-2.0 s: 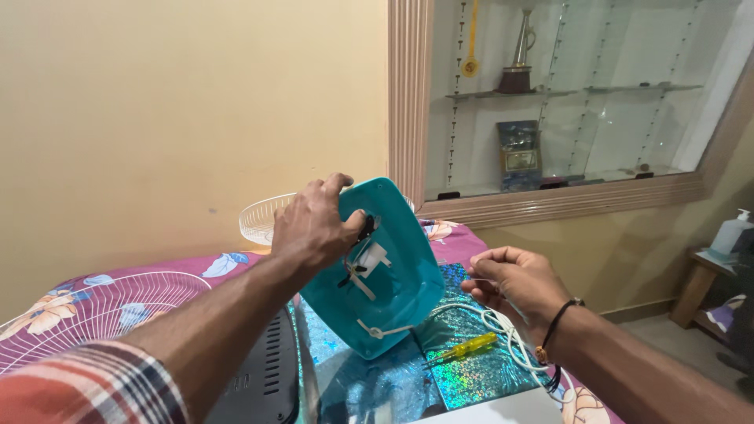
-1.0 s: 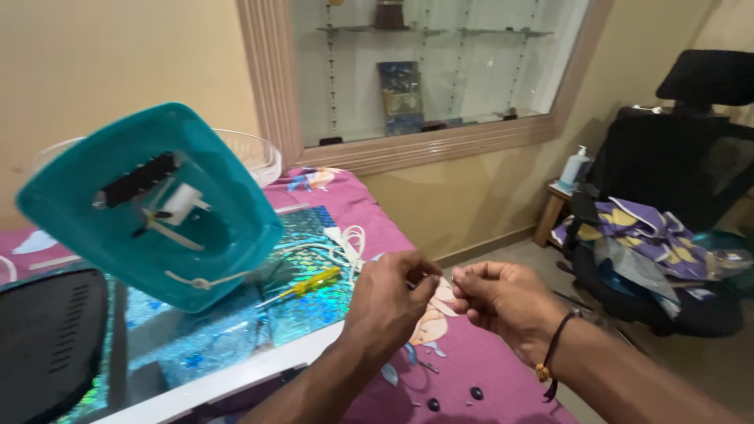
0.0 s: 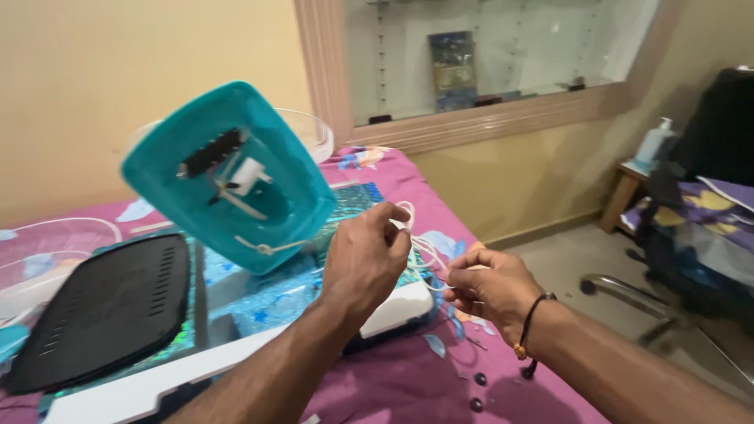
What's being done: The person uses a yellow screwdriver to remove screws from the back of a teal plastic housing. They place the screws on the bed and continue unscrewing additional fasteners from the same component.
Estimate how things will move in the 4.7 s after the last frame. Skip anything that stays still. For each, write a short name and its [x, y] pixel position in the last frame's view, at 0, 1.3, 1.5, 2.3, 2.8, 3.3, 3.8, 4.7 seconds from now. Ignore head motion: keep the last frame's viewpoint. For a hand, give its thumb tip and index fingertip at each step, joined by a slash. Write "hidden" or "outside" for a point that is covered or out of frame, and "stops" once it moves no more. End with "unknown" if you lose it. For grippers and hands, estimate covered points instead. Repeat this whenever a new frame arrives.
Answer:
yellow screwdriver: [375, 248] [375, 248] [375, 248] [375, 248] [375, 248] [375, 248] [375, 248] [385, 268]
small metal screw: [401, 224] hidden hidden hidden hidden [492, 253] hidden hidden
long metal screw: hidden hidden hidden [583, 323] [577, 316] [562, 316] [554, 286] hidden
left hand: [402, 232]/[402, 218] [369, 299]/[375, 260] [363, 296]/[366, 260] [493, 294]/[502, 264] [509, 314]/[506, 290] [509, 311]/[499, 284] [515, 269]/[515, 232] [301, 241]/[291, 192]
right hand: [449, 276]/[455, 271] [433, 374]/[430, 369] [433, 381]/[425, 371] [560, 334]/[562, 331] [559, 328]/[558, 325] [547, 328]/[549, 318] [542, 291]/[540, 287] [405, 266]/[401, 247]

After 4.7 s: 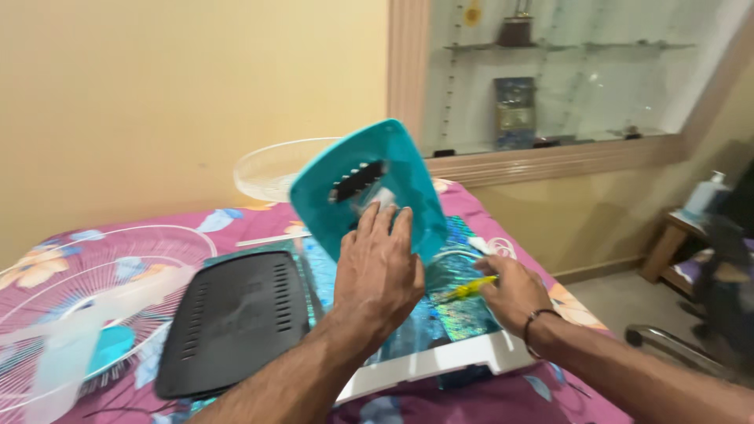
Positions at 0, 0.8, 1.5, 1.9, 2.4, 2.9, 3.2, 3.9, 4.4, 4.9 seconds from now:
yellow screwdriver: [469, 289] [461, 270] [400, 201] [379, 214] [377, 221] [367, 218] [365, 221] [370, 220] [372, 219] [365, 217]
left hand: [412, 259]/[403, 209] [333, 186]/[307, 136] [361, 171]/[351, 148] [360, 170]/[368, 145] [349, 181]/[353, 149] stops
right hand: [490, 288]/[482, 268] [470, 280]/[474, 269] [408, 211]/[409, 218] [385, 219]/[377, 228] [385, 228]/[377, 233] [375, 224]/[367, 232] [373, 227]/[360, 233] [378, 227]/[367, 232] [383, 224]/[375, 220] [374, 204]/[357, 226]

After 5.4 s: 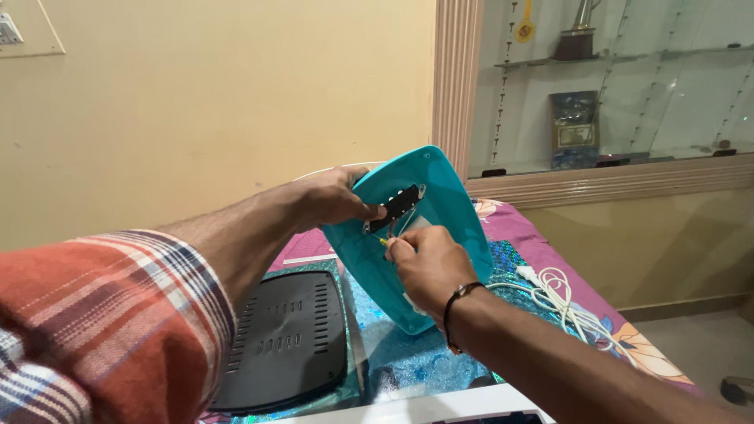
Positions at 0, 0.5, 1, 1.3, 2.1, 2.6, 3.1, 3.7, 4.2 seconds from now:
yellow screwdriver: [385, 243] [395, 246] [404, 250] [404, 254] [399, 263] [399, 267] [396, 256] [400, 247] [403, 241]
left hand: [386, 216]/[388, 186] [388, 216]/[388, 188] [385, 220]/[385, 194] [372, 220]/[373, 216] [373, 222]/[369, 213] [374, 222]/[370, 212] [373, 221]/[372, 214] [378, 214]/[375, 203] [386, 212]/[380, 197]
right hand: [392, 239]/[392, 254] [404, 269]/[399, 269] [411, 259]/[409, 274] [411, 257]/[406, 275] [406, 265]/[398, 281] [410, 266]/[395, 282] [406, 257]/[395, 275] [414, 257]/[408, 240] [417, 247]/[401, 240]

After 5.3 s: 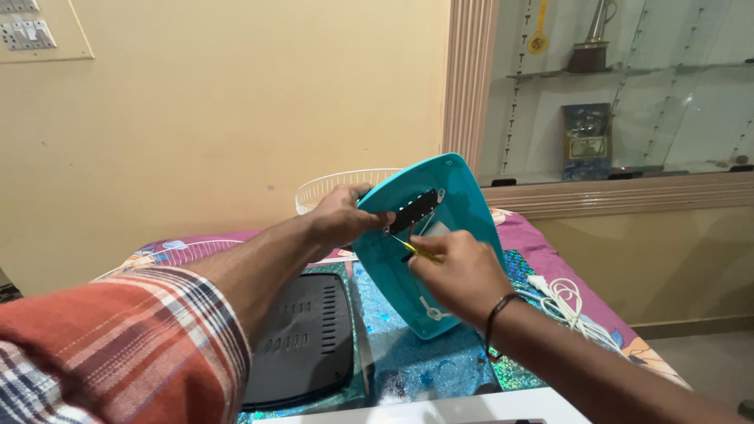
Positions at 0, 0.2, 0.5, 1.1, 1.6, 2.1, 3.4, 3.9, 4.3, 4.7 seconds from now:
yellow screwdriver: [417, 250] [420, 273] [410, 257] [395, 242] [424, 265] [409, 259] [397, 243] [415, 274] [421, 259] [420, 261]
right hand: [406, 253]/[409, 233] [421, 262]/[404, 276] [422, 252]/[406, 267] [418, 258]/[411, 255] [428, 261]/[418, 272] [419, 261]/[405, 271] [424, 262]/[410, 245] [415, 277]/[416, 267] [439, 252]/[419, 277] [439, 256]/[414, 281]

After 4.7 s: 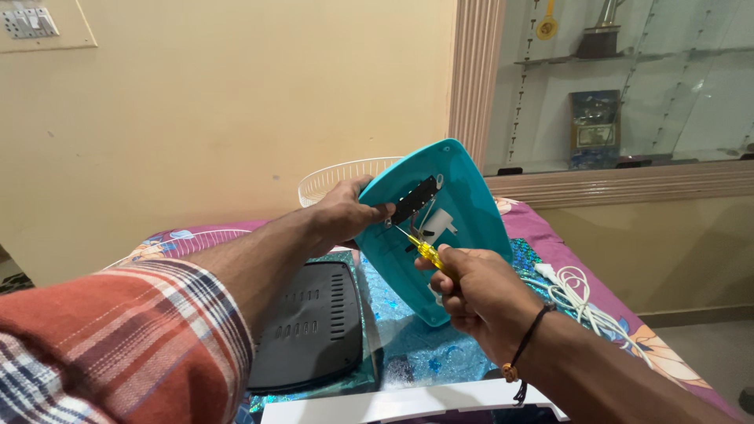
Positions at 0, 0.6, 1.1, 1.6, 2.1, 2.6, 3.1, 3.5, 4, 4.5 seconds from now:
yellow screwdriver: [428, 251] [427, 252] [424, 253] [423, 253] [422, 245] [430, 246] [440, 248] [426, 255] [425, 256] [411, 261]
right hand: [446, 246]/[421, 271] [443, 247]/[423, 273] [440, 246]/[422, 271] [440, 250]/[422, 271] [432, 245]/[426, 266] [429, 255]/[413, 225] [442, 254]/[441, 248] [444, 249]/[422, 270] [442, 252]/[421, 270] [423, 259]/[400, 278]

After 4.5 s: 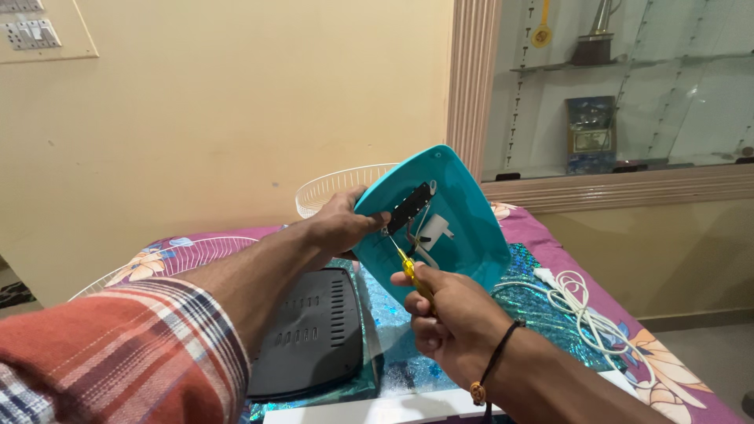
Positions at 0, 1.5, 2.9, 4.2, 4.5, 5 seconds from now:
yellow screwdriver: [410, 269] [417, 269] [417, 246] [425, 262] stops
right hand: [422, 266]/[399, 286] [431, 261]/[403, 283] [429, 255]/[434, 258] [441, 254]/[416, 275] stops

